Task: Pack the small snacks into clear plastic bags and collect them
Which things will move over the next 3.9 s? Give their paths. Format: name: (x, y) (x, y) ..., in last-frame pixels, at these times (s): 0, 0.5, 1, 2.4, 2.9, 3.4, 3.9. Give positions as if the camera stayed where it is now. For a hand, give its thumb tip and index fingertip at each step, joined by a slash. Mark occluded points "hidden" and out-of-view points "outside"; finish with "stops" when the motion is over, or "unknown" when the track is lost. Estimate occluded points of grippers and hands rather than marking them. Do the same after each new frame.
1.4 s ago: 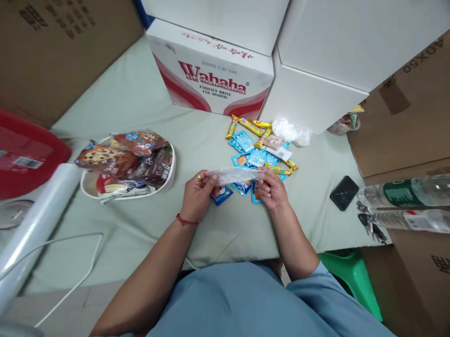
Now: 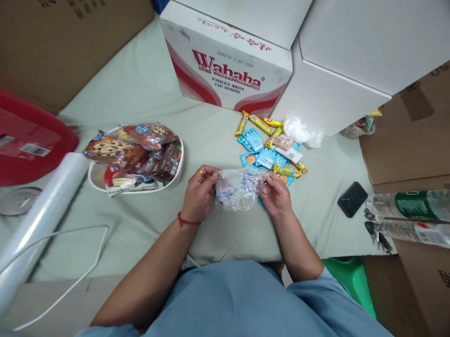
clear plastic wrapping bag: (239, 189) (248, 196) (247, 199) (242, 191) (229, 204) (216, 237) (215, 252)
left hand: (220, 172)/(217, 176) (235, 182)/(228, 184) (246, 193)/(240, 179) (215, 176)/(212, 174) (185, 175)/(178, 182) (196, 193)/(191, 202) (187, 201)/(176, 193)
right hand: (266, 177)/(266, 180) (266, 174)/(265, 177) (258, 179)/(257, 183) (274, 174)/(273, 178) (277, 170)/(277, 175) (244, 212)/(242, 210) (264, 212)/(267, 211)

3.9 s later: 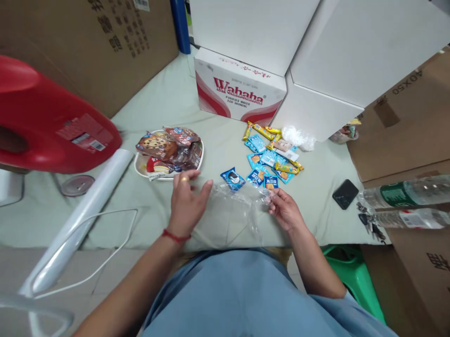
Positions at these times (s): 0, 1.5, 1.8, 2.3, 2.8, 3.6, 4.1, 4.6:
clear plastic wrapping bag: (236, 213) (240, 210) (248, 208) (241, 208) stops
dark blue cookie packet: (233, 179) (233, 179) (233, 179) (233, 179) (233, 180) (281, 141) (293, 184) (298, 185)
left hand: (211, 181)/(200, 178) (204, 207)/(203, 203) (230, 211)/(236, 198) (222, 214)/(225, 195) (222, 214)/(224, 195) (220, 204)/(222, 187) (215, 206)/(218, 187) (219, 205)/(220, 185)
right hand: (269, 193)/(271, 196) (274, 189)/(274, 193) (280, 184)/(279, 193) (280, 170)/(277, 173) (224, 174)/(227, 172) (286, 137)/(288, 143) (288, 172)/(288, 174) (301, 145)/(300, 144)

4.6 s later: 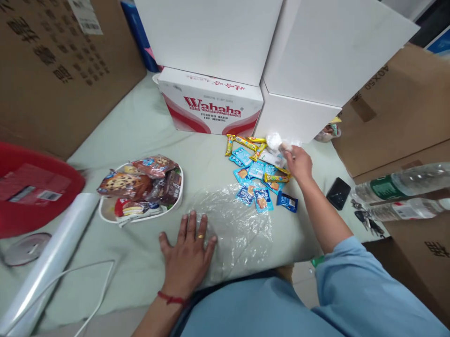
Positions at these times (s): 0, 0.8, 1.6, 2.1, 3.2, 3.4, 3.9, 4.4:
dark blue cookie packet: (287, 201) (287, 201) (287, 201) (287, 201) (240, 223) (234, 223) (231, 223) (235, 220)
beige snack packet: (275, 154) (274, 190) (243, 217) (247, 212) hidden hidden hidden hidden
left hand: (210, 234)/(208, 211) (221, 234)/(219, 211) (201, 248)/(205, 224) (218, 233)/(220, 213) (219, 234)/(221, 214) (220, 234)/(221, 214) (216, 235)/(214, 211) (206, 282)/(213, 250)
right hand: (288, 152)/(287, 151) (281, 191)/(279, 174) (247, 222)/(235, 209) (252, 221)/(244, 205) (245, 230)/(239, 212) (238, 234)/(231, 213) (236, 235)/(228, 211) (274, 250)/(267, 245)

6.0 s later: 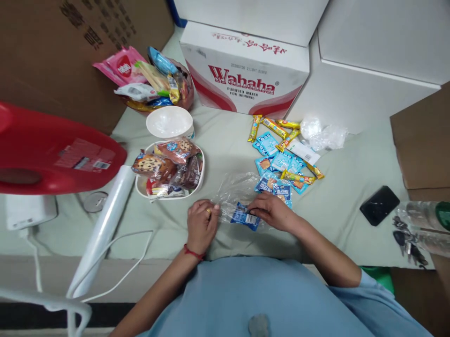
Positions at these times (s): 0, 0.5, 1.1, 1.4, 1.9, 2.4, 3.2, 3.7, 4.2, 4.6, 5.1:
clear plastic wrapping bag: (238, 198) (235, 198) (245, 200) (240, 207) (243, 210) (239, 212) (254, 207) (232, 201) (234, 203) (228, 220) (144, 172)
dark blue cookie packet: (245, 216) (247, 215) (250, 213) (248, 211) (244, 208) (243, 209) (248, 205) (242, 203) (235, 202) (230, 210) (145, 164)
left hand: (217, 206)/(218, 215) (229, 232)/(241, 221) (242, 222)/(252, 211) (239, 220)/(246, 215) (204, 202)/(207, 195) (219, 217)/(215, 219) (240, 222)/(249, 206) (236, 223)/(240, 224) (220, 231)/(231, 224) (231, 225)/(231, 214) (140, 172)/(142, 168)
right hand: (250, 211)/(247, 212) (249, 206)/(248, 211) (252, 183)/(251, 184) (248, 222)/(237, 216) (245, 225)/(229, 219) (244, 224)/(233, 225) (276, 208)/(275, 199) (235, 199)/(233, 202) (238, 210)/(236, 203) (236, 216)/(229, 207) (247, 209)/(243, 205)

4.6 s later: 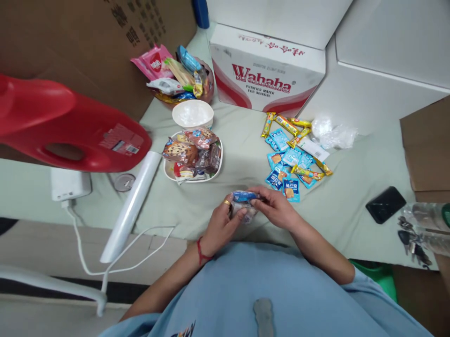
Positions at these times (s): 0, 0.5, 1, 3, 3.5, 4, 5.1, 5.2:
clear plastic wrapping bag: (243, 204) (176, 154) (194, 153) hidden hidden hidden hidden hidden
dark blue cookie packet: (244, 197) (174, 149) (193, 148) (422, 132) hidden hidden hidden hidden
white basket of wrapped snacks: (193, 156) (193, 156) (193, 156) (413, 136) (421, 114) stops
white paper bowl: (193, 115) (193, 115) (193, 115) (193, 115) (193, 115) (218, 126) (254, 184) (257, 189)
left hand: (246, 208)/(244, 200) (171, 155)/(170, 152) (186, 147)/(166, 121) (213, 205)/(214, 191) (215, 189)/(214, 181) (219, 139)/(218, 138) (240, 192)/(247, 174) (242, 194)/(249, 177)
right hand: (251, 201)/(244, 193) (260, 196)/(256, 194) (255, 184)/(252, 182) (397, 153)/(402, 150) (386, 132)/(394, 128) (368, 180)/(369, 178) (250, 187)/(251, 187) (259, 192)/(257, 188)

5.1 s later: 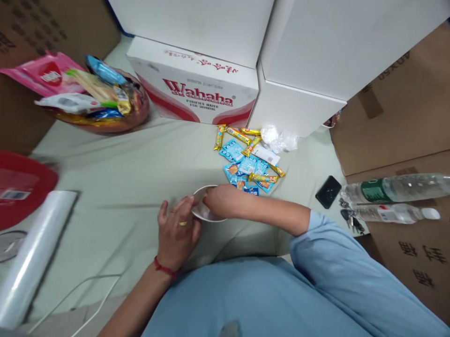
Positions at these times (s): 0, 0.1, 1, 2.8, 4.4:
white paper bowl: (209, 204) (212, 209) (222, 206) (360, 98) (360, 98)
small crumpled plastic bag: (204, 209) (208, 213) (288, 130) stops
pink translucent ribbed bowl: (104, 105) (104, 105) (104, 105) (104, 105) (225, 144)
bunch of assorted snack packets: (77, 89) (77, 89) (77, 89) (77, 89) (219, 148)
left hand: (195, 216)/(196, 196) (197, 217)/(200, 198) (207, 223)/(217, 221) (128, 147)/(89, 119) (201, 157)/(199, 166)
right hand: (207, 207)/(209, 207) (216, 211)/(214, 206) unknown

